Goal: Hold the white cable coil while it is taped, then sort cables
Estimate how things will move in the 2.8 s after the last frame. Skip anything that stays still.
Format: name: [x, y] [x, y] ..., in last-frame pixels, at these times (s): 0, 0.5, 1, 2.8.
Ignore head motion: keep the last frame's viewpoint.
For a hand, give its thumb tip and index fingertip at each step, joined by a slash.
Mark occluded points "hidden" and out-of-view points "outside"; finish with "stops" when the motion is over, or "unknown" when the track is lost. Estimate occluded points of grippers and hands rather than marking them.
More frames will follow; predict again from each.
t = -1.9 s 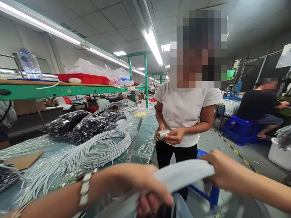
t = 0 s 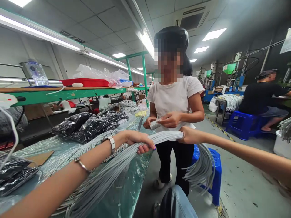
white cable bundle: [159, 137] [164, 106] [190, 104] [175, 132]
left hand: [157, 152]/[149, 147] [141, 123]/[139, 122] [160, 119]/[153, 123] [155, 140]/[150, 143]

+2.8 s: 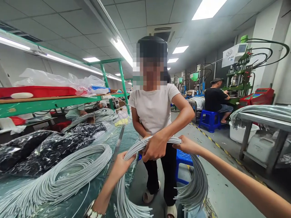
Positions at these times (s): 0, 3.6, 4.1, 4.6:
white cable bundle: [157, 140] [156, 150] [151, 151] [156, 160]
left hand: [137, 153]/[131, 158] [138, 153]/[133, 159] [139, 162]/[136, 166] [139, 169]/[136, 172]
right hand: [175, 147]/[178, 146] [156, 159]/[163, 154] [169, 161]/[178, 162] [172, 161]/[179, 163]

